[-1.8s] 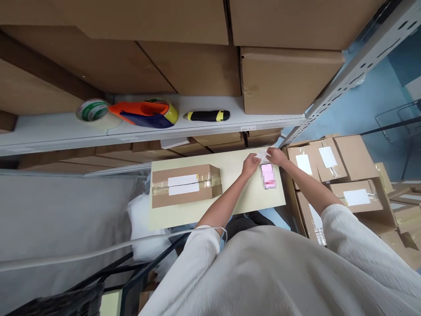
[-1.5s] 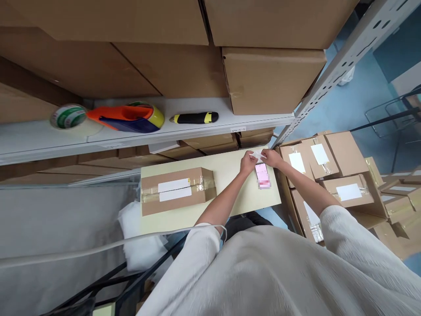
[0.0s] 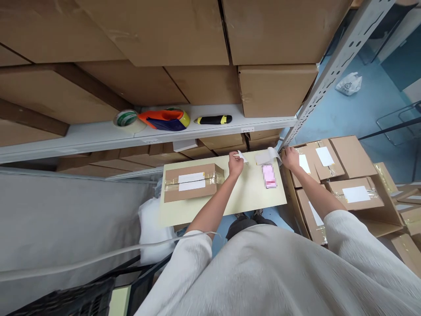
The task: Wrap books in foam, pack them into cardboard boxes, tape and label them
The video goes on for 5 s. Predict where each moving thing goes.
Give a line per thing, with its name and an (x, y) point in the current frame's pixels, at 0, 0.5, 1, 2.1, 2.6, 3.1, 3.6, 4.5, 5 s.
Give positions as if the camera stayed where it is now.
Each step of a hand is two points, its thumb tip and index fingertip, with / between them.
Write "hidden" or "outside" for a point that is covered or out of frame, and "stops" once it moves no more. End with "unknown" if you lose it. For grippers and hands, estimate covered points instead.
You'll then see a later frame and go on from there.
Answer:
small taped cardboard box: (193, 182) (193, 182) (193, 182) (193, 182) (193, 182) (195, 184) (205, 190) (326, 251) (348, 241)
white adhesive label: (241, 156) (229, 163) (189, 182) (187, 187) (187, 187) (190, 186) (202, 191) (336, 253) (357, 244)
left hand: (241, 160)/(238, 153) (229, 164)/(222, 158) (178, 179)/(171, 171) (178, 187)/(178, 179) (185, 195)/(191, 182) (181, 195)/(172, 182) (192, 198)/(186, 182) (303, 243)/(307, 226) (327, 228)/(330, 214)
right hand: (284, 156)/(284, 148) (246, 170)/(245, 161) (201, 175)/(206, 172) (204, 180)/(203, 173) (193, 197)/(197, 181) (209, 189)/(218, 176) (223, 197)/(229, 184) (355, 271)/(368, 257) (377, 258)/(388, 248)

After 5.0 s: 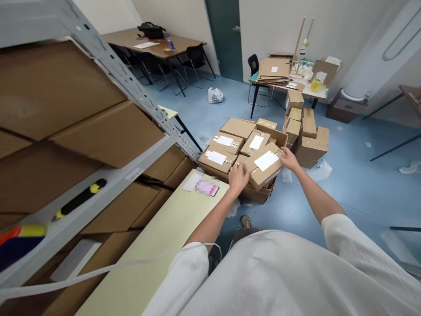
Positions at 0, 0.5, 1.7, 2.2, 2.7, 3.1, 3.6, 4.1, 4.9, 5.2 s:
small taped cardboard box: (264, 164) (269, 160) (275, 146) (273, 147) (273, 148) (274, 148) (274, 148) (274, 148) hidden hidden
white adhesive label: (266, 161) (270, 156) (275, 144) (273, 146) (273, 147) (274, 148) (274, 148) (274, 148) hidden hidden
left hand: (249, 170)/(245, 163) (258, 158)/(258, 157) (263, 152)/(263, 147) (263, 152)/(263, 146) (264, 155)/(264, 148) (256, 160)/(257, 152) (232, 174)/(230, 165) (219, 202)/(213, 193) outside outside
right hand: (279, 156)/(279, 147) (276, 162)/(281, 156) (279, 149)/(287, 141) (278, 149)/(283, 142) (278, 152)/(282, 145) (270, 156)/(271, 150) (242, 166)/(240, 160) (226, 185)/(221, 182) outside outside

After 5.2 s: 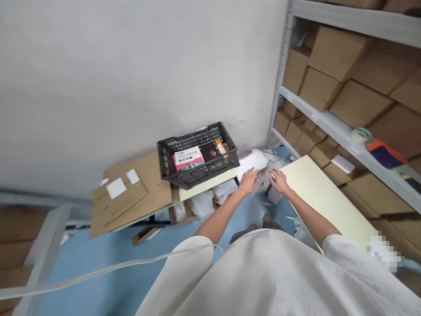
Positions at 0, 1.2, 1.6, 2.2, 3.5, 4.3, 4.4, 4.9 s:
black and orange book: (214, 151) (214, 151) (214, 151) (212, 154) (244, 129) (296, 181) stops
left hand: (257, 180)/(258, 170) (189, 164)/(191, 157) (199, 160)/(203, 156) (207, 159)/(208, 157) (231, 139)/(228, 127) (285, 181)/(286, 174) (286, 182)/(288, 176) (289, 182)/(298, 179)
right hand: (270, 178)/(268, 171) (203, 157)/(201, 154) (213, 154)/(213, 152) (213, 155)/(216, 151) (248, 124)/(252, 119) (306, 183)/(308, 181) (308, 185)/(309, 182) (296, 194)/(298, 188)

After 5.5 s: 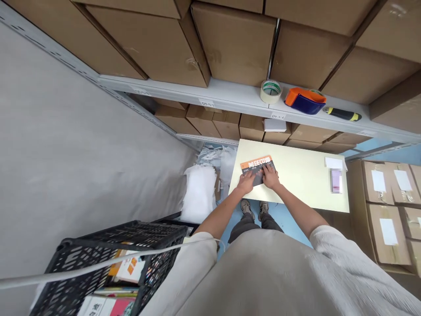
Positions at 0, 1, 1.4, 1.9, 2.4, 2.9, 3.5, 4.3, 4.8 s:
black and orange book: (258, 169) (261, 171) (267, 172) (257, 165) (258, 167) (261, 166) (251, 164) (249, 159) (248, 155)
left hand: (250, 184)/(256, 174) (249, 190)/(254, 176) (258, 186)/(261, 173) (248, 169)/(250, 164) (248, 180)/(251, 172) (259, 181)/(257, 173) (244, 173)/(245, 163) (243, 183)/(245, 169) (245, 179)/(250, 169)

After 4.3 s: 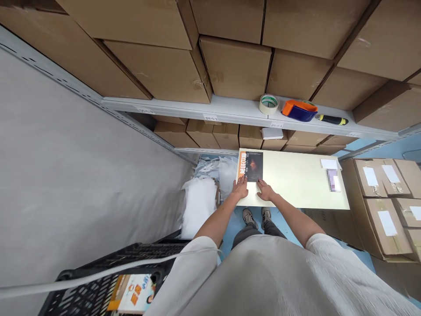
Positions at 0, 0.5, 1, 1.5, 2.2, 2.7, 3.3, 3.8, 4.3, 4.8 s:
black and yellow utility knife: (332, 119) (332, 119) (328, 119) (329, 125) (320, 179) (322, 180) stops
orange and blue tape dispenser: (299, 110) (299, 110) (299, 110) (299, 110) (299, 110) (299, 110) (301, 111) (312, 158) (312, 179) (314, 179)
left hand: (247, 190)/(248, 177) (249, 186)/(252, 176) (267, 186)/(270, 178) (283, 189)/(284, 182) (284, 194)/(285, 188) (278, 191)/(279, 185) (270, 188)/(272, 181) (280, 188)/(282, 183) (282, 195)/(284, 190) (284, 193)/(286, 187)
right hand: (258, 193)/(256, 182) (274, 175)/(271, 170) (331, 127)/(331, 120) (333, 135)/(333, 130) (321, 185)/(320, 181) (319, 150)/(317, 144) (310, 120)/(305, 115) (314, 167)/(312, 164) (313, 187)/(311, 184) (311, 185)/(312, 182)

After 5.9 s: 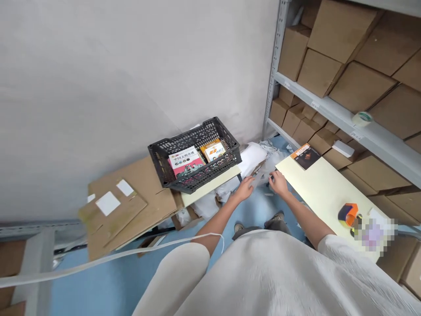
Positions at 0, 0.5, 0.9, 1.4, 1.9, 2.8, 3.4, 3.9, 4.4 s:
left hand: (252, 186)/(256, 179) (258, 172)/(261, 166) (261, 161)/(261, 158) (257, 166)/(255, 164) (257, 167)/(255, 165) (256, 160)/(253, 159) (252, 161)/(252, 161) stops
right hand: (270, 177)/(270, 176) (269, 161)/(268, 160) (266, 154)/(264, 155) (259, 158)/(258, 158) (260, 155)/(258, 156) (255, 157)/(253, 156) (262, 155)/(262, 154) stops

